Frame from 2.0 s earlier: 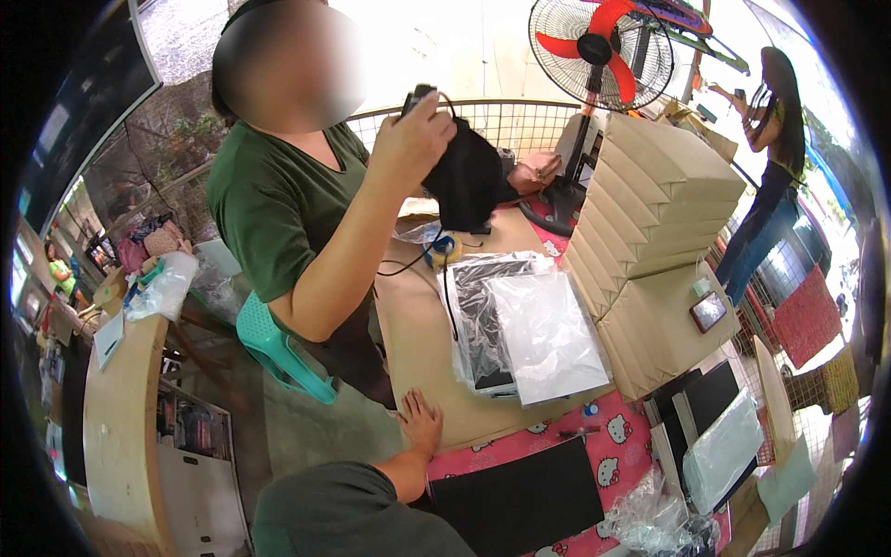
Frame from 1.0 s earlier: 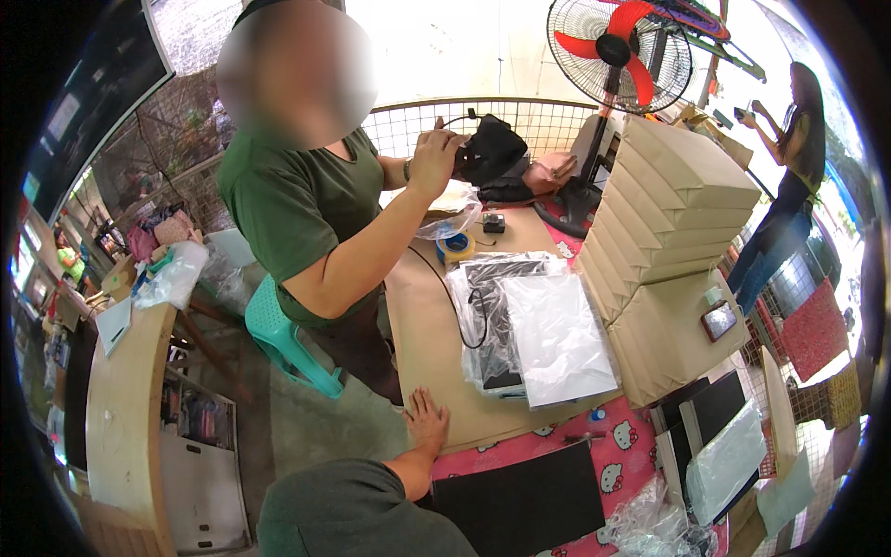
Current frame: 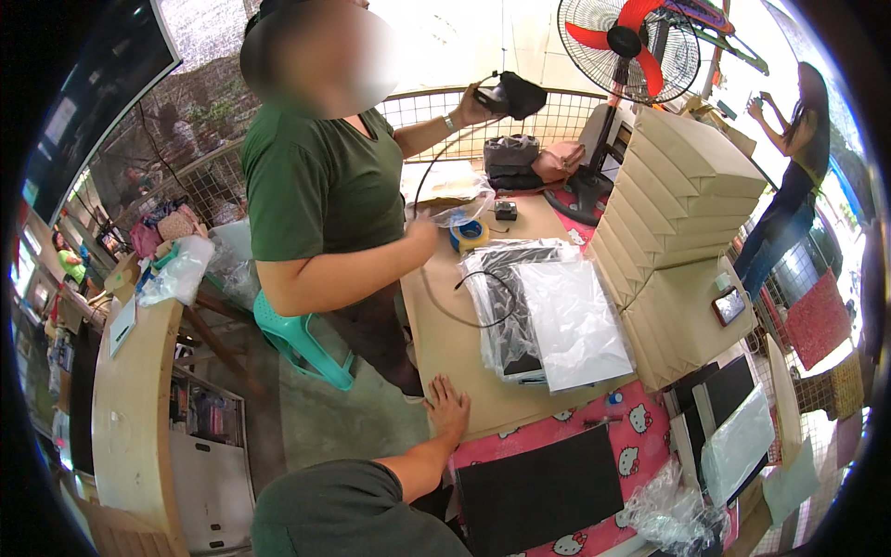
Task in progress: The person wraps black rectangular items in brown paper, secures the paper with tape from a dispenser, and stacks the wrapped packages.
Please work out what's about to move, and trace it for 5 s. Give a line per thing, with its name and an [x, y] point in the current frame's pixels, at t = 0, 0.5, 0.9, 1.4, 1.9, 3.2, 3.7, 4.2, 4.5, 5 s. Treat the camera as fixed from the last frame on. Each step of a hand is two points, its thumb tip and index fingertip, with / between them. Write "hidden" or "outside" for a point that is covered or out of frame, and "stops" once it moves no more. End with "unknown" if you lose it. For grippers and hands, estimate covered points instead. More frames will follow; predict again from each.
left hand: [464, 395]/[443, 377] [463, 396]/[442, 377] [440, 407]/[428, 381] [370, 463]/[369, 447] [383, 432]/[389, 416] [474, 499]/[501, 498] [487, 512]/[515, 509] [489, 511]/[516, 507] [485, 516]/[510, 517] [473, 510]/[498, 506]
right hand: [578, 556]/outside [572, 552]/[584, 553] [581, 554]/[590, 554] [579, 554]/[591, 552] outside [259, 544]/[258, 544] [230, 542]/[230, 539] [243, 554]/[243, 553] outside outside

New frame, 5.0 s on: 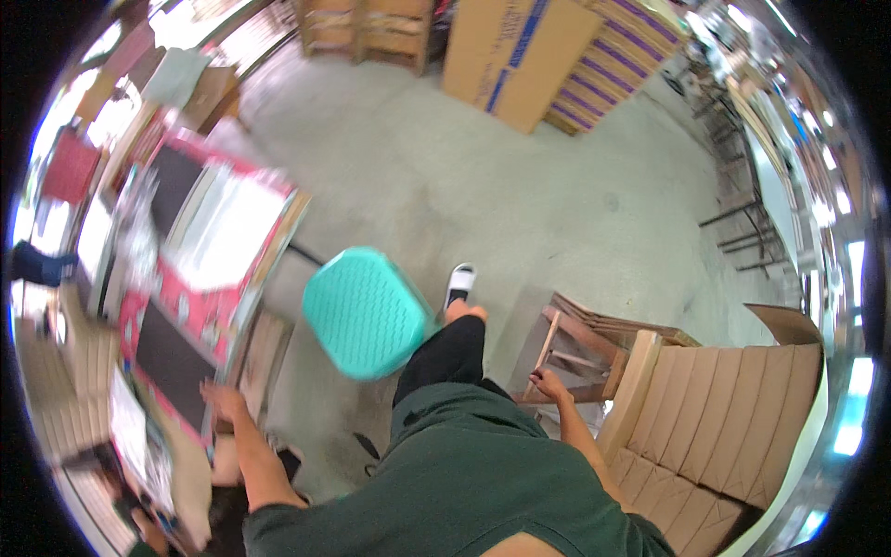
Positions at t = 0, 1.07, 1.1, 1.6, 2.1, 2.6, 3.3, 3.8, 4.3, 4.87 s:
left hand: [236, 386]/[218, 376] [601, 163]/[595, 159] [601, 164]/[594, 159] [686, 168]/[679, 164] [783, 231]/[786, 224] [807, 258]/[808, 250] [798, 307]/[795, 303] [828, 351]/[831, 349] [819, 342]/[820, 337] [819, 347]/[819, 343]
right hand: [534, 378]/[536, 376] [638, 295]/[636, 302] [643, 294]/[641, 301] [684, 291]/[680, 292] [735, 321]/[732, 324] [769, 342]/[767, 343] [790, 377]/[788, 379] [798, 385]/[797, 385] [803, 408]/[802, 408] [810, 392]/[809, 393]

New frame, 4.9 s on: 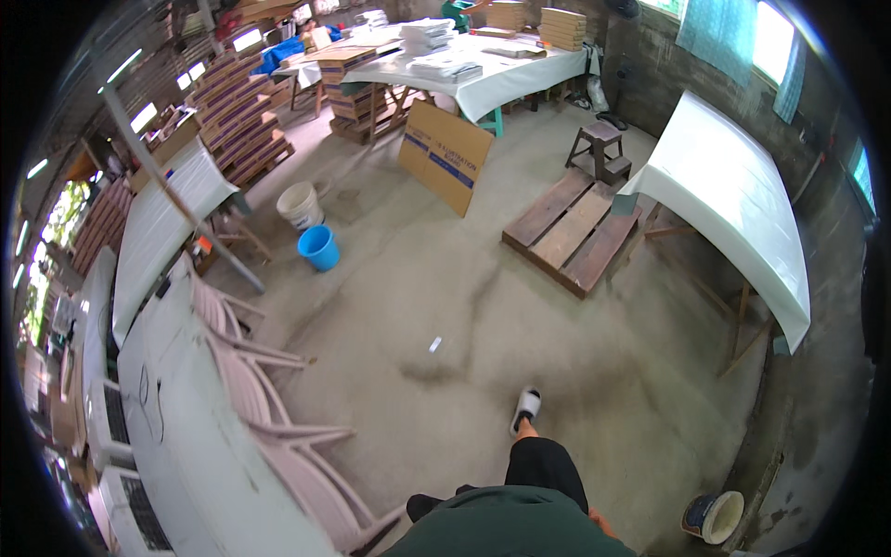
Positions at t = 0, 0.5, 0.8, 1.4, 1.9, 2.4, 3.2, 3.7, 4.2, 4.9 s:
left hand: [372, 515]/[360, 512] [403, 286]/[396, 294] [447, 155]/[435, 153] [520, 71]/[512, 69] [504, 69]/[494, 70] [506, 60]/[499, 59] [503, 42]/[496, 46] [498, 45]/[492, 48] stops
right hand: [581, 506]/[581, 504] [583, 222]/[583, 221] [561, 190]/[560, 191] [589, 168]/[590, 172] [576, 74]/[575, 74] [549, 46]/[548, 45] [524, 45]/[523, 46] [525, 49]/[519, 49] [526, 50]/[523, 52] [521, 47]/[518, 45]

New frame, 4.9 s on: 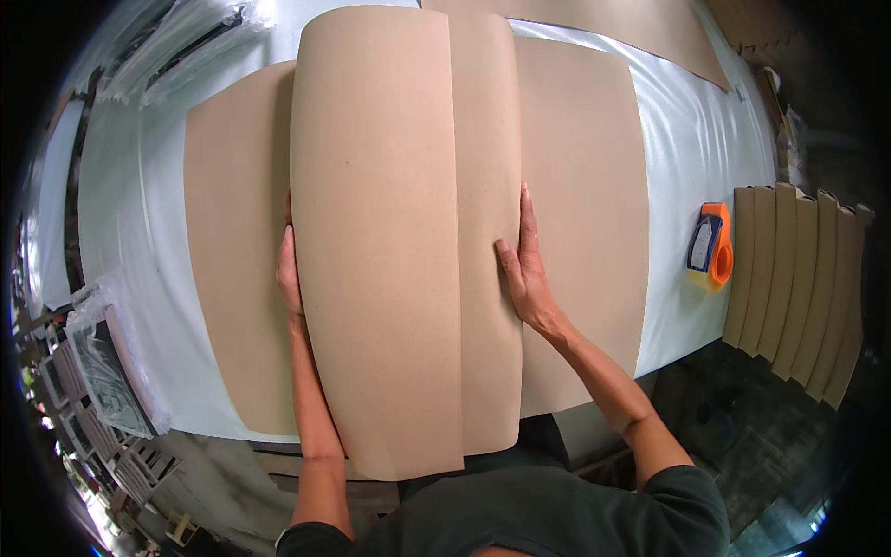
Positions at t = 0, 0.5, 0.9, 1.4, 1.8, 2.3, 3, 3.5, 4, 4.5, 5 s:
brown wrapping paper sheet: [406, 240] [417, 229] [416, 226] [419, 226] [421, 230] [423, 228] [423, 237] [438, 252] [424, 254] [419, 246] [419, 233]
left hand: [287, 228]/[308, 196] [310, 221]/[302, 188] [310, 220]/[301, 185] [320, 226]/[314, 183] [347, 227]/[351, 180] [365, 229]/[358, 175] [410, 214]/[422, 163] [427, 210]/[423, 157] [425, 202]/[419, 151] [333, 244]/[296, 211] [353, 227]/[305, 179]
right hand: [499, 243]/[527, 189] [507, 301]/[497, 239] [508, 318]/[480, 268] [531, 306]/[490, 297] [530, 311]/[489, 299] [506, 324]/[469, 305] [470, 311]/[438, 303] [501, 357]/[510, 311] [479, 171]/[491, 126] [500, 237]/[499, 181] [506, 207]/[534, 162]

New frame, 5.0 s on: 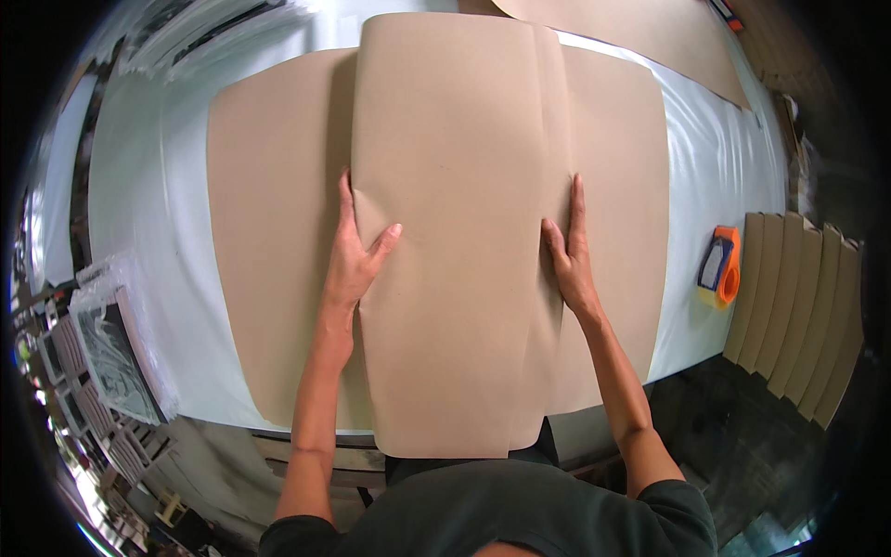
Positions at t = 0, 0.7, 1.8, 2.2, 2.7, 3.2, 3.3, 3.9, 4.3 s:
brown wrapping paper sheet: [462, 234] [467, 249] [464, 260] [468, 267] [473, 274] [459, 292] [459, 304] [456, 309] [457, 297]
orange and blue tape dispenser: [720, 267] [720, 267] [647, 264] [556, 217] [624, 347] [658, 309] stops
left hand: [402, 223]/[351, 170] [491, 177]/[515, 143] [517, 186]/[538, 136] unknown
right hand: [548, 218]/[575, 178] [524, 259]/[511, 225] [647, 271]/[678, 213] [554, 189]/[534, 164] [619, 327]/[644, 288] [534, 299]/[570, 247] [544, 293]/[572, 242] [530, 286]/[529, 251] [503, 313]/[487, 280]

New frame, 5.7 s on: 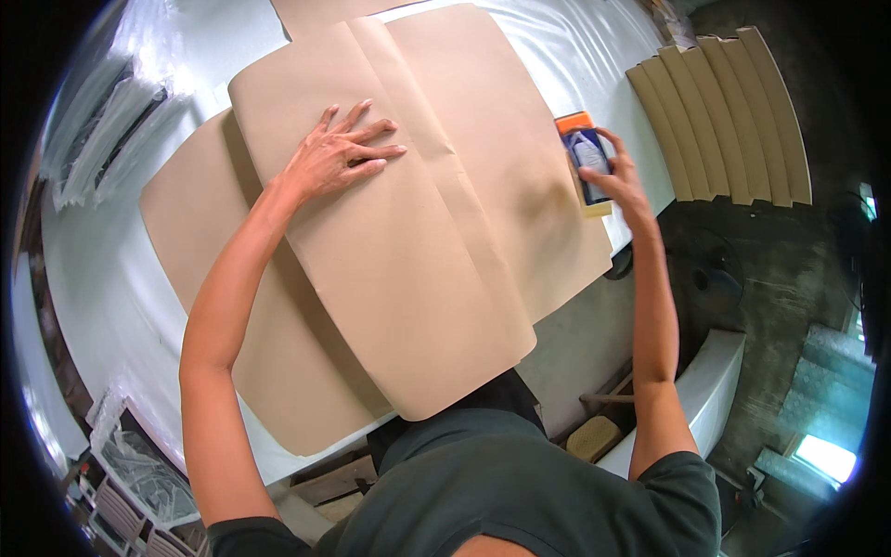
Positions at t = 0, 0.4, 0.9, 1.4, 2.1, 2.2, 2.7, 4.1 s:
brown wrapping paper sheet: [383, 216] [371, 204] [365, 204] [364, 204] [366, 179] stops
orange and blue tape dispenser: [588, 163] [501, 180] [453, 176] [465, 196] [465, 242] [457, 242] [445, 242] [451, 206]
left hand: [384, 167]/[400, 146] [393, 159]/[411, 137] [392, 147]/[410, 125] [387, 145]/[408, 126] [425, 195]/[448, 196] [433, 197]/[449, 207] [446, 213]/[449, 213] [435, 164]/[435, 161]
right hand: [584, 172]/[597, 131] [539, 181]/[515, 145] [506, 177]/[477, 138] [511, 206]/[463, 193] [441, 304]/[455, 243] [436, 306]/[451, 239] [430, 304]/[446, 242] [442, 280]/[448, 213]

